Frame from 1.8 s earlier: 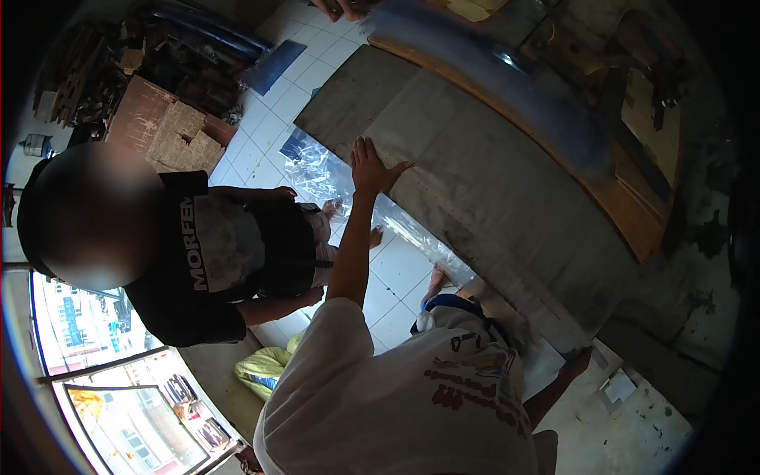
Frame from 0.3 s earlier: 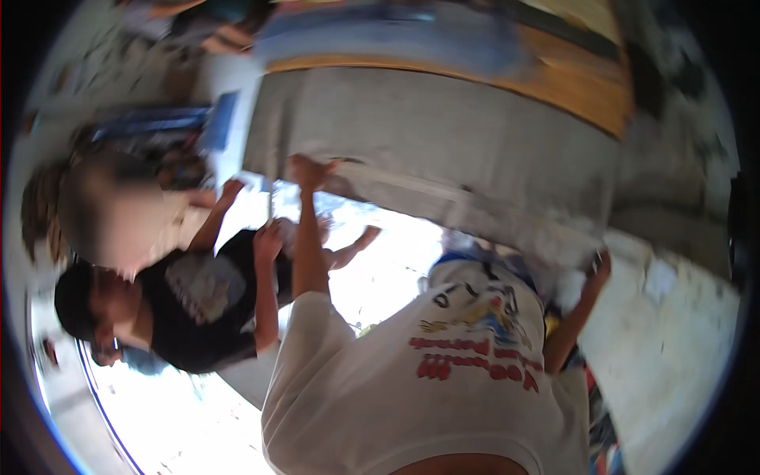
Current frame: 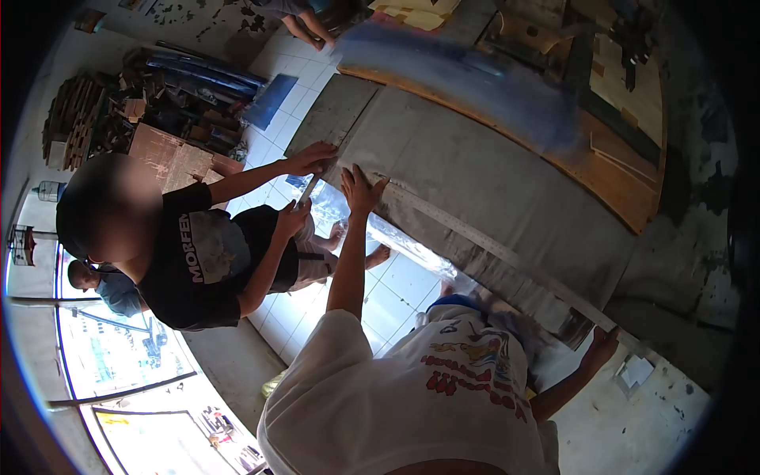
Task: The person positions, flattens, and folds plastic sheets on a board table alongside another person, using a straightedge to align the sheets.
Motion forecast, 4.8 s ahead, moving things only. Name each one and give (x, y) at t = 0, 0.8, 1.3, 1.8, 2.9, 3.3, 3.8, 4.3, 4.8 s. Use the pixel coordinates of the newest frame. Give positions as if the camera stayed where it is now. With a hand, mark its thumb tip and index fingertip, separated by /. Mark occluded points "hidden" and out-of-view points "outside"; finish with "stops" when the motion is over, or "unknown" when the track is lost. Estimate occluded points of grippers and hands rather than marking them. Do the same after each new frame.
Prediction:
long metal ruler: (489, 245) (489, 245) (488, 243) (487, 244) (491, 247) (489, 245) (483, 241) (492, 247) (546, 113)
left hand: (388, 182)/(351, 164) (387, 181)/(351, 164) (388, 182)/(348, 161) (388, 182)/(347, 160) (386, 179)/(352, 164) (385, 180)/(348, 162) (384, 181)/(347, 164) (420, 189)/(405, 187) (492, 81)/(484, 81)
right hand: (618, 328)/(616, 318) (601, 322)/(595, 324) (598, 322)/(591, 326) (600, 323)/(589, 327) (612, 335)/(611, 324) (598, 328)/(592, 327) (600, 327)/(596, 324) (618, 323)/(621, 317) (640, 182)/(635, 176)

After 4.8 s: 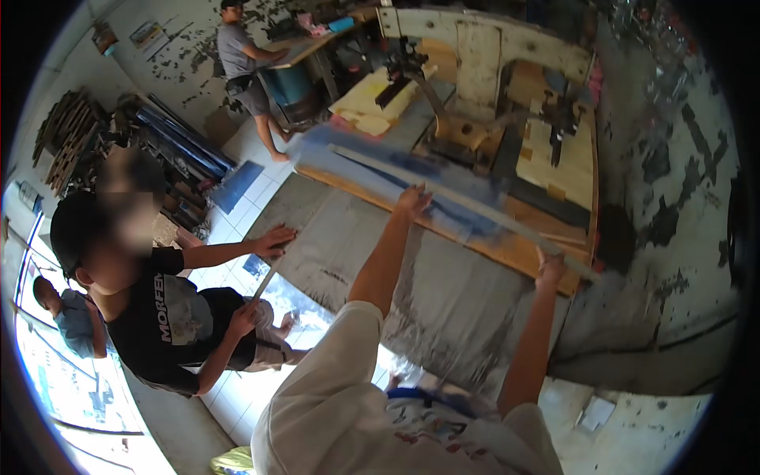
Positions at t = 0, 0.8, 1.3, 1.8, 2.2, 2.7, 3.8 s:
clear plastic sheet: (416, 291) (413, 289) (395, 285) (398, 283) (395, 282) (399, 288) (423, 293)
long metal ruler: (473, 207) (430, 187) (430, 187) (426, 184) (389, 156) (343, 131) hidden
left hand: (422, 184)/(417, 184) (319, 264)/(305, 254) (312, 264)/(300, 253) (311, 263)/(299, 252) (310, 261)/(298, 250) (311, 263)/(299, 252) (426, 388)/(446, 369)
right hand: (563, 249)/(560, 245) (526, 373)/(542, 366) (521, 266)/(529, 255) (479, 203)/(485, 203) (423, 171)/(435, 169) (382, 172)/(391, 160) (533, 356)/(555, 354)

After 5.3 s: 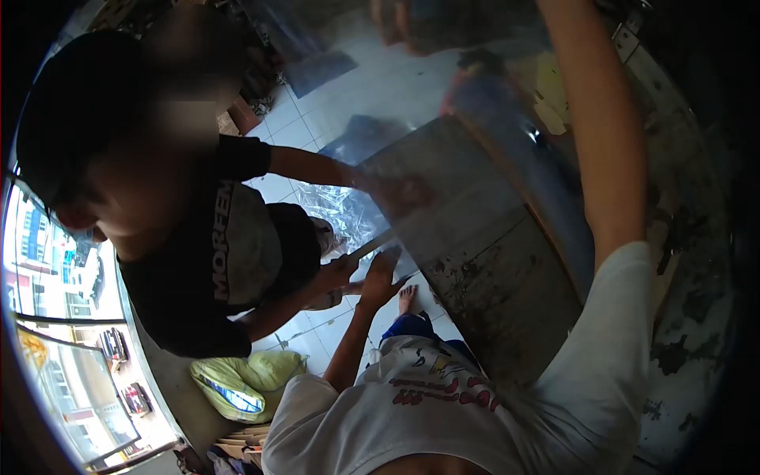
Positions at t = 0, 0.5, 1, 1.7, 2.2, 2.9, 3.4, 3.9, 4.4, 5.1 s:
clear plastic sheet: hidden hidden (375, 115) (416, 177) (412, 179) (407, 182) (403, 188) (407, 180) (417, 174) (404, 183)

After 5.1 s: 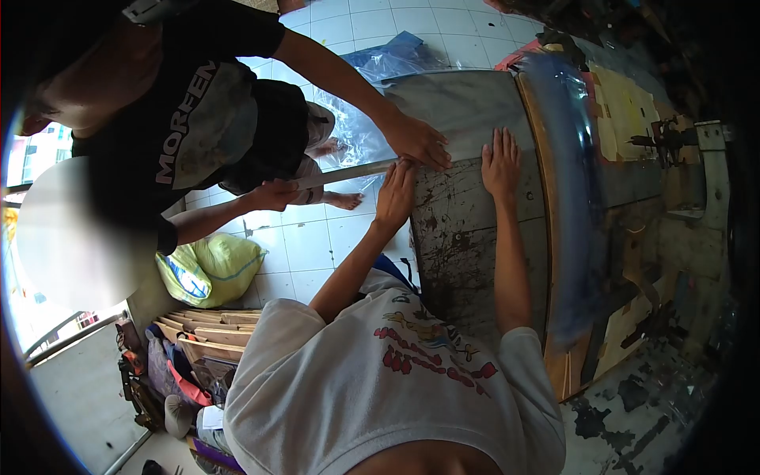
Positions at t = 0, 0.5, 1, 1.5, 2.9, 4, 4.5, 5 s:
clear plastic sheet: (433, 119) (434, 118) (438, 113) (445, 118) (478, 321) (470, 317) (491, 315) (473, 305)
left hand: (410, 182)/(414, 165) (400, 180)/(399, 168) (398, 165)/(394, 164) (403, 166)/(402, 167) (411, 247)/(409, 238) (422, 214)/(404, 196) (528, 195)/(530, 167) (439, 200)/(433, 171)
right hand: (488, 146)/(499, 129) (487, 146)/(499, 129) (490, 146)/(504, 132) (457, 147)/(451, 156) (494, 418)/(489, 415) (495, 416)/(495, 413) stops

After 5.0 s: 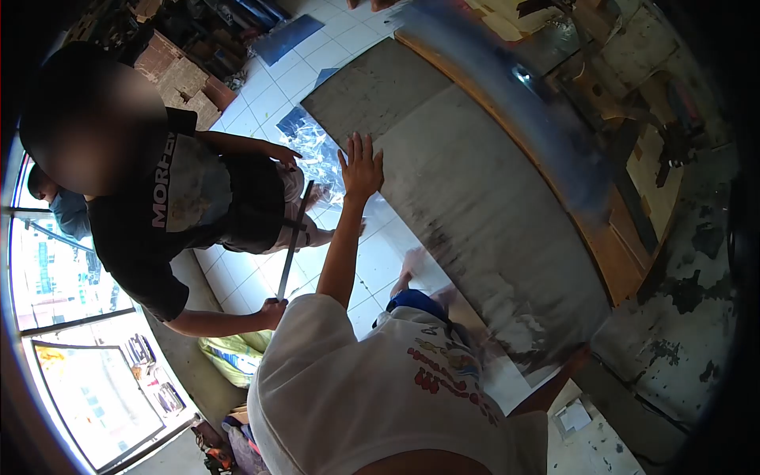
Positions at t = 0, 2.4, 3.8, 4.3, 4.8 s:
clear plastic sheet: (481, 232) (477, 239) (484, 242) (515, 272) (439, 184)
left hand: (383, 155)/(365, 137) (348, 166)/(357, 167) (350, 165)/(355, 164) (348, 163)/(353, 162) unknown

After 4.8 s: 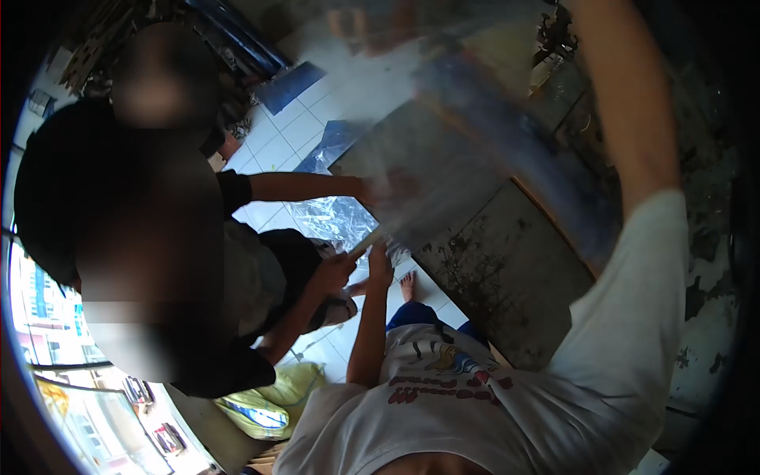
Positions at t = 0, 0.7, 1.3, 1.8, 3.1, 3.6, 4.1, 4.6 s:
clear plastic sheet: (480, 259) (386, 176) (382, 176) (393, 168) (387, 169) (391, 172) (393, 165) (385, 181)

